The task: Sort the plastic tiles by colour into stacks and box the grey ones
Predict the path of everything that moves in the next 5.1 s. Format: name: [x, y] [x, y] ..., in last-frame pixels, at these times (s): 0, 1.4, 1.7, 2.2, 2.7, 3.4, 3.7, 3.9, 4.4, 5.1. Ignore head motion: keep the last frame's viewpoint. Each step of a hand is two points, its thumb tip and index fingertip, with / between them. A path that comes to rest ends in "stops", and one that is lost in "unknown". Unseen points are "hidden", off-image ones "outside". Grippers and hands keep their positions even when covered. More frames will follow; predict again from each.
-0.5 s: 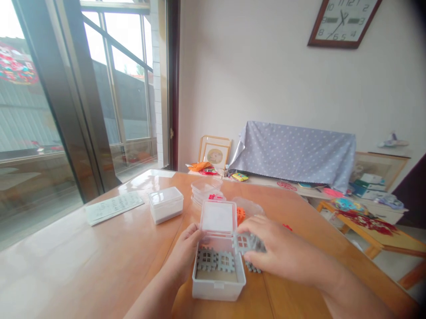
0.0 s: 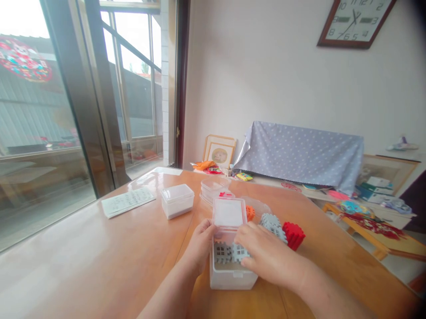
grey lattice plastic tile: [272, 225] [272, 225] [273, 227] [240, 251] [235, 254] [239, 254] stops
grey lattice plastic tile: hidden hidden hidden [271, 230] [271, 230] [271, 230] [272, 232] [273, 230] [226, 253] [220, 256]
right hand: [249, 259]/[240, 252] [285, 243]/[272, 221] [284, 240]/[273, 223] [252, 259]/[242, 251] [240, 256]/[237, 261] [284, 241]/[272, 221] [285, 244]/[275, 232] [282, 241]/[275, 228] [233, 262]/[226, 251] [228, 256]/[217, 254]

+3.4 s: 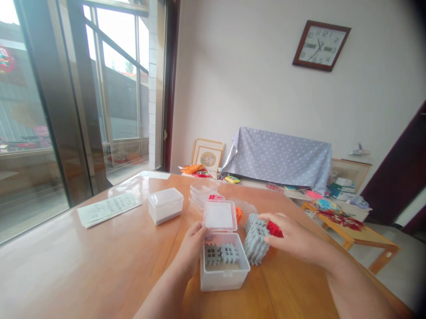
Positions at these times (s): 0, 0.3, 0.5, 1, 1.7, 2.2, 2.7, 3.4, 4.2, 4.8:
grey lattice plastic tile: [258, 228] [259, 229] [259, 228] [217, 253] [211, 257] [214, 253] stops
left hand: [212, 232]/[211, 233] [211, 231]/[210, 233] [211, 232]/[210, 233] [212, 232]/[211, 232] [211, 232]/[209, 234] [211, 233]/[211, 231] [211, 234]/[210, 233] [215, 241]/[212, 229] [207, 233]/[203, 223] [219, 246]/[217, 263]
right hand: [269, 237]/[259, 220] [270, 239]/[261, 229] [268, 237]/[261, 226] [224, 262]/[217, 252] [218, 256]/[208, 255] [231, 244]/[233, 254] [228, 251]/[222, 257] [235, 247]/[232, 256] [234, 241]/[224, 236] [231, 251]/[226, 252]

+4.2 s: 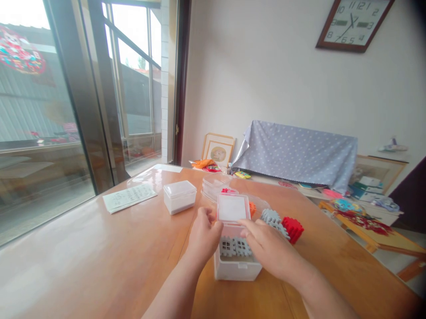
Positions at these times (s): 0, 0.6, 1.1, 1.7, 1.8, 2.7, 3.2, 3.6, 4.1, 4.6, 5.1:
grey lattice plastic tile: [276, 226] [276, 226] [276, 226] [276, 226] [276, 226] [276, 226] [276, 226] [285, 228] [295, 229] [264, 245] [283, 259]
left hand: [220, 225]/[216, 215] [233, 238]/[231, 254] [233, 238]/[231, 250] [216, 218]/[219, 223] [216, 220]/[220, 223] [234, 219]/[232, 214] [286, 236]/[283, 220] [288, 240]/[290, 220] [280, 233]/[284, 218] [242, 249]/[246, 238] [241, 242]/[243, 242]
right hand: [249, 233]/[238, 229] [245, 243]/[240, 244] [246, 245]/[243, 250] [265, 255]/[258, 256] [271, 258]/[263, 257] [341, 226]/[321, 228] [347, 228]/[328, 228] [341, 227]/[324, 226] [342, 226]/[326, 226] [338, 226]/[324, 226] [338, 227]/[331, 234]

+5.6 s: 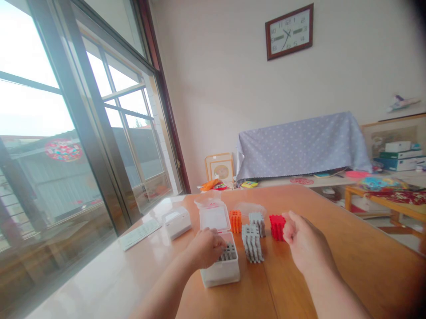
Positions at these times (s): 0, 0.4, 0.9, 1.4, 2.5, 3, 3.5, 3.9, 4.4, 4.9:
grey lattice plastic tile: [251, 231] [251, 231] [251, 231] [250, 231] [215, 251] [215, 259] [217, 260] [217, 260] [217, 260] hidden
grey lattice plastic tile: hidden hidden hidden hidden [250, 234] [250, 234] [250, 234] [250, 232] [246, 229] [225, 254]
left hand: [221, 248]/[226, 255] [228, 269]/[230, 272] [213, 261]/[220, 261] [241, 237]/[244, 228] [216, 260]/[221, 250] [211, 260]/[217, 255] [211, 258]/[218, 260] [246, 241]/[248, 227] [242, 239]/[243, 226] [220, 263]/[224, 253]

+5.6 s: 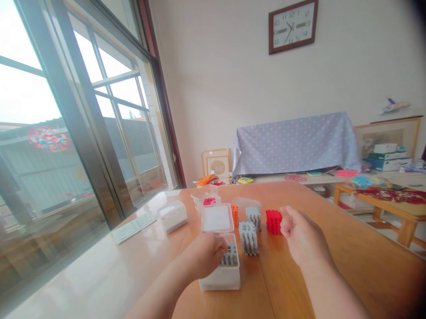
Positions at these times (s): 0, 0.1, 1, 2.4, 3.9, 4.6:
grey lattice plastic tile: [248, 228] [248, 228] [248, 224] [225, 250] hidden hidden
left hand: [220, 253]/[225, 261] [221, 253]/[227, 258] [248, 233]/[248, 218] [216, 246]/[222, 244] [223, 256]/[226, 247] [212, 251]/[222, 249]

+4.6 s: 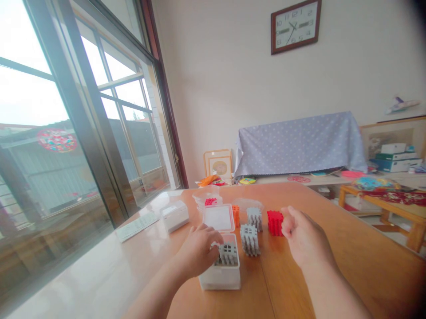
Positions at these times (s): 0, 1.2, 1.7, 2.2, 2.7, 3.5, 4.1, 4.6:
grey lattice plastic tile: [249, 230] [249, 230] [251, 229] [249, 229] [249, 228] [211, 246] [212, 252] [210, 249]
left hand: [213, 251]/[223, 249] [229, 227]/[233, 223] [251, 241]/[252, 225] [245, 236]/[246, 222] [248, 237]/[249, 224] [209, 255]/[212, 242] [205, 257]/[217, 257] [196, 227]/[202, 226]

